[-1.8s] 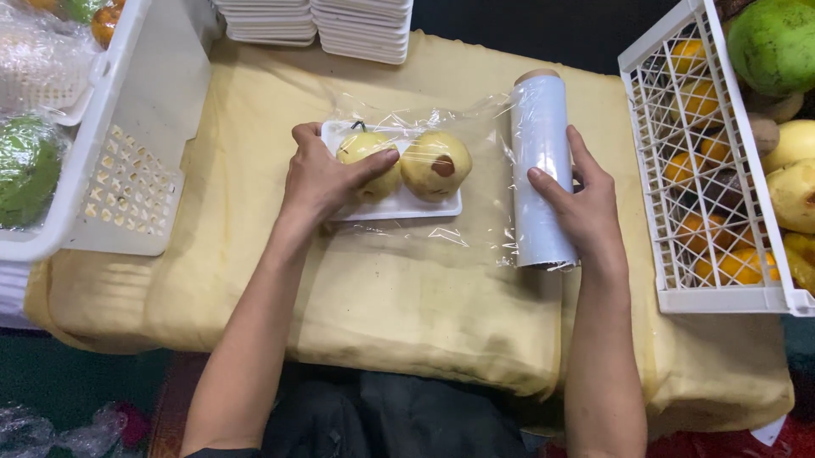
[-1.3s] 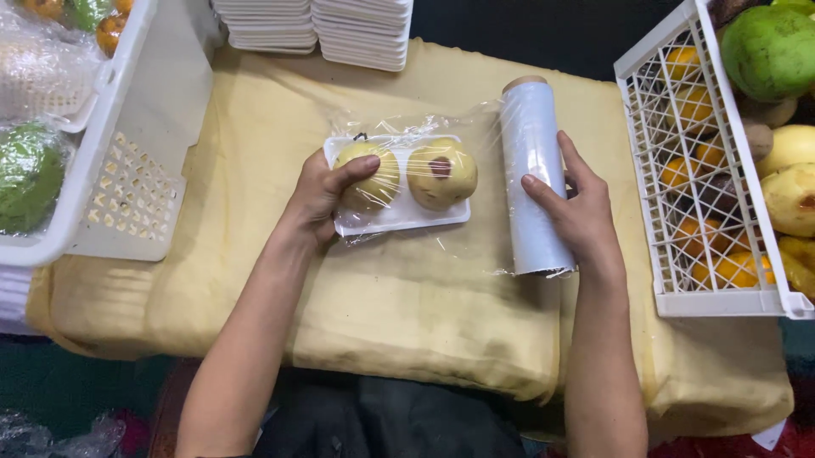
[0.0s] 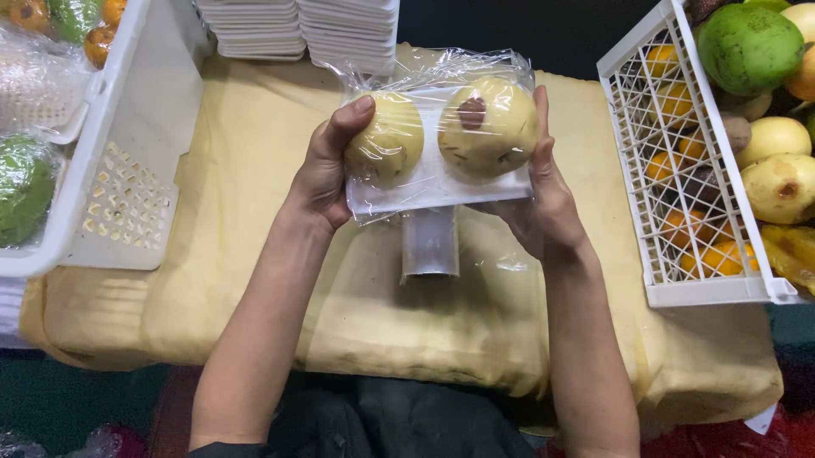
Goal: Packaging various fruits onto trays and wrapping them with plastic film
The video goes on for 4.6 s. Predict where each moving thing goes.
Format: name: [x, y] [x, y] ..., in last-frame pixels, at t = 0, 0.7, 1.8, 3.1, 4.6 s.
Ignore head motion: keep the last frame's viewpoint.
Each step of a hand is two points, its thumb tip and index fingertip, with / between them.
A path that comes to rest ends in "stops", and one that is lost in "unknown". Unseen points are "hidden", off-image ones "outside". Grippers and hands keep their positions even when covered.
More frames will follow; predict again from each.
white foam tray with two yellow pears: [436, 148] [434, 153] [517, 175] [489, 182] [405, 180]
roll of plastic cling film: [430, 234] [430, 234] [391, 181] [370, 115] [428, 119]
left hand: [377, 102]/[396, 109] [316, 96]/[409, 104] [409, 182]/[402, 153] [356, 86]/[328, 14] [388, 143]/[385, 105]
right hand: [552, 136]/[538, 92] [516, 119]/[502, 93] [613, 162]/[580, 140] [551, 170]/[535, 143] [439, 101]/[439, 83]

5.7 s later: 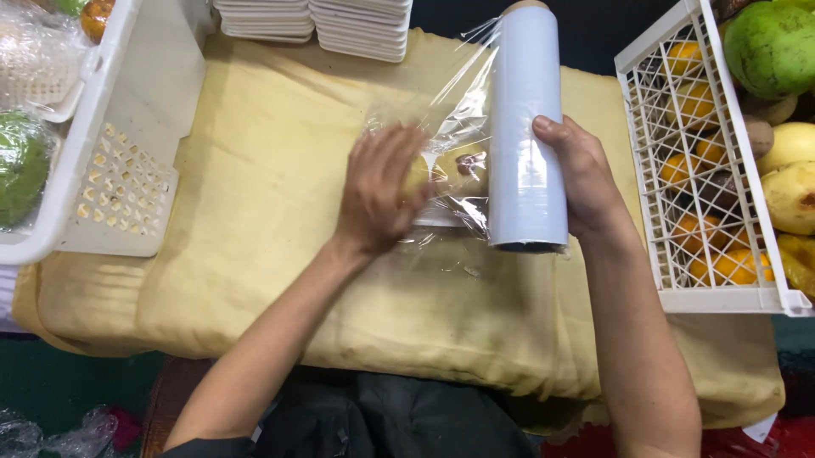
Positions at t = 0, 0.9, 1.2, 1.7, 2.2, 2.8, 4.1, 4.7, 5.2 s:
roll of plastic cling film: [527, 127] [522, 128] [523, 125] [505, 117] [501, 119] [528, 125] [585, 173] [592, 191] [593, 193]
left hand: [433, 184]/[427, 132] [471, 239]/[480, 221] [487, 247]/[475, 243] [522, 297]/[525, 257] [554, 355]/[569, 352] [486, 238]/[476, 207] [468, 185]/[466, 123] [473, 199]/[468, 128] [574, 182]/[571, 167]
right hand: [529, 115]/[524, 127] [528, 111]/[526, 143] [527, 105]/[519, 134] [507, 97]/[506, 118] [505, 107]/[501, 103] [550, 109]/[535, 118] [599, 152]/[615, 122] [596, 167]/[628, 138] [608, 177]/[615, 148]

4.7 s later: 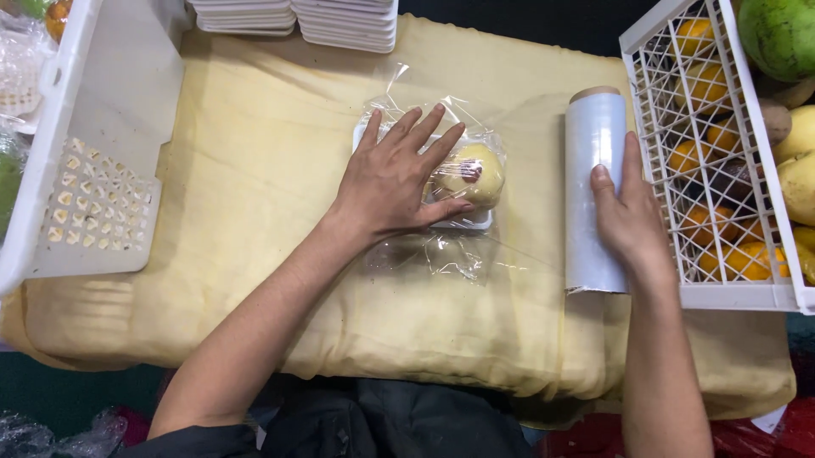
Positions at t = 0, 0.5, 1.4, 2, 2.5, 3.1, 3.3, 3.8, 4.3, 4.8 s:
left hand: [469, 205]/[461, 128] [576, 181]/[573, 165] [559, 165]/[571, 172] [581, 185]/[589, 186] [565, 215]/[569, 214] [559, 247]/[565, 248] [562, 269]/[559, 248] [513, 274]/[515, 286] [569, 176]/[606, 159] [576, 136]/[586, 138]
right hand: [600, 166]/[634, 133] [613, 175]/[620, 143] [605, 195]/[573, 197] [607, 178]/[624, 138] [585, 169]/[623, 135] [585, 169]/[623, 134] [585, 168]/[624, 136] [591, 168]/[629, 137] [607, 164]/[617, 139] [611, 164]/[632, 134]

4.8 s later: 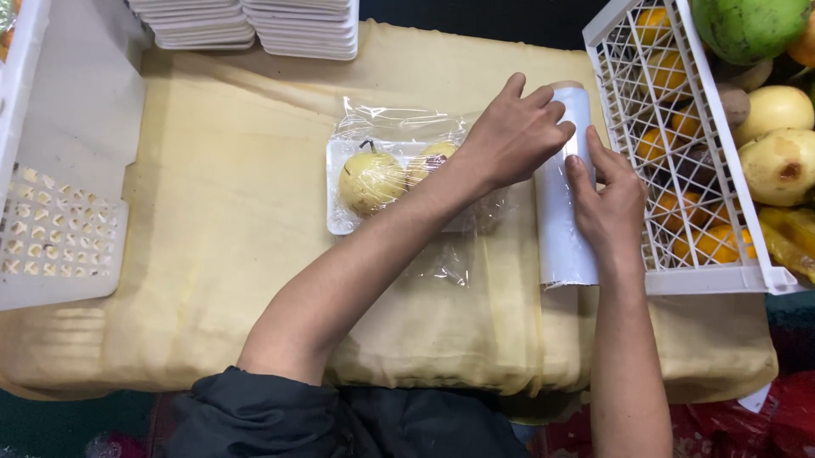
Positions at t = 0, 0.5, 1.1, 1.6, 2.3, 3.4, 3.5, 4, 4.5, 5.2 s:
left hand: [538, 133]/[547, 135] [515, 115]/[541, 116] [549, 148]/[557, 168] [556, 147]/[540, 148] [543, 143]/[546, 156] [549, 208]/[555, 206] [559, 256]/[569, 248] [565, 140]/[586, 137] [524, 104]/[531, 114] [543, 120]/[566, 103]
right hand: [573, 160]/[591, 128] [573, 160]/[589, 129] [579, 159]/[592, 127] [573, 162]/[561, 159] [573, 162]/[562, 168] [570, 162]/[553, 152] [575, 163]/[556, 150] [573, 164]/[573, 146] [572, 165]/[568, 139] [577, 166]/[588, 113]

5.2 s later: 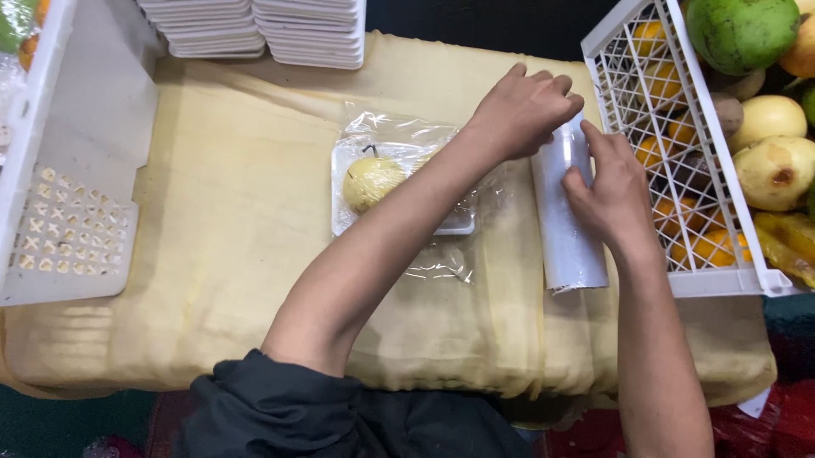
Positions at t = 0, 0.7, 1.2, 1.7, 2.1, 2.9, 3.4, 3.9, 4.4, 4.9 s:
left hand: [542, 126]/[564, 110] [551, 89]/[541, 85] [503, 54]/[508, 56] [513, 76]/[517, 66] [538, 77]/[547, 66] [505, 119]/[499, 119] [505, 93]/[488, 97] [506, 101]/[486, 104] [499, 148]/[482, 149] [486, 132]/[479, 138]
right hand: [575, 170]/[585, 120] [556, 145]/[560, 117] [549, 147]/[556, 118] [563, 149]/[580, 114] [514, 167]/[522, 143] [492, 155]/[492, 159] [494, 156]/[492, 178] [495, 189]/[489, 198] [495, 196]/[488, 214] [497, 193]/[485, 211]

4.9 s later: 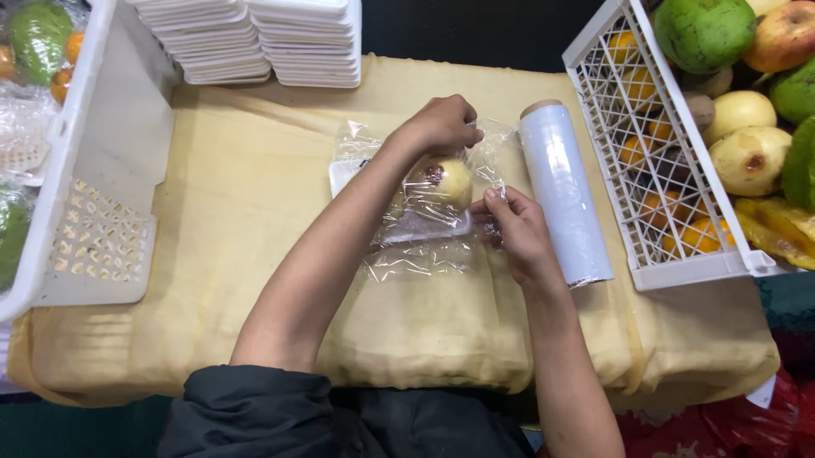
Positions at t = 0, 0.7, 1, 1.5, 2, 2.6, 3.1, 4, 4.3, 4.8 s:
white foam tray with two yellow pears: [409, 193] [404, 196] [403, 196] [404, 196] [404, 200] [404, 220] [400, 219] [401, 222] [404, 227] [404, 185]
left hand: [476, 137]/[471, 143] [465, 121]/[457, 129] [458, 120]/[436, 126] [439, 122]/[467, 133] [452, 129]/[444, 136] [445, 132]/[434, 138] [362, 161]/[365, 167] [347, 171]/[376, 171] [351, 174]/[375, 175] [305, 99]/[329, 90]
right hand: [488, 190]/[478, 208] [479, 183]/[474, 202] [472, 187]/[478, 208] [470, 195]/[460, 161] [460, 182]/[453, 163] [445, 166]/[441, 154] [450, 151]/[446, 166] [458, 175]/[432, 151] [441, 165]/[421, 172] [444, 151]/[441, 168]

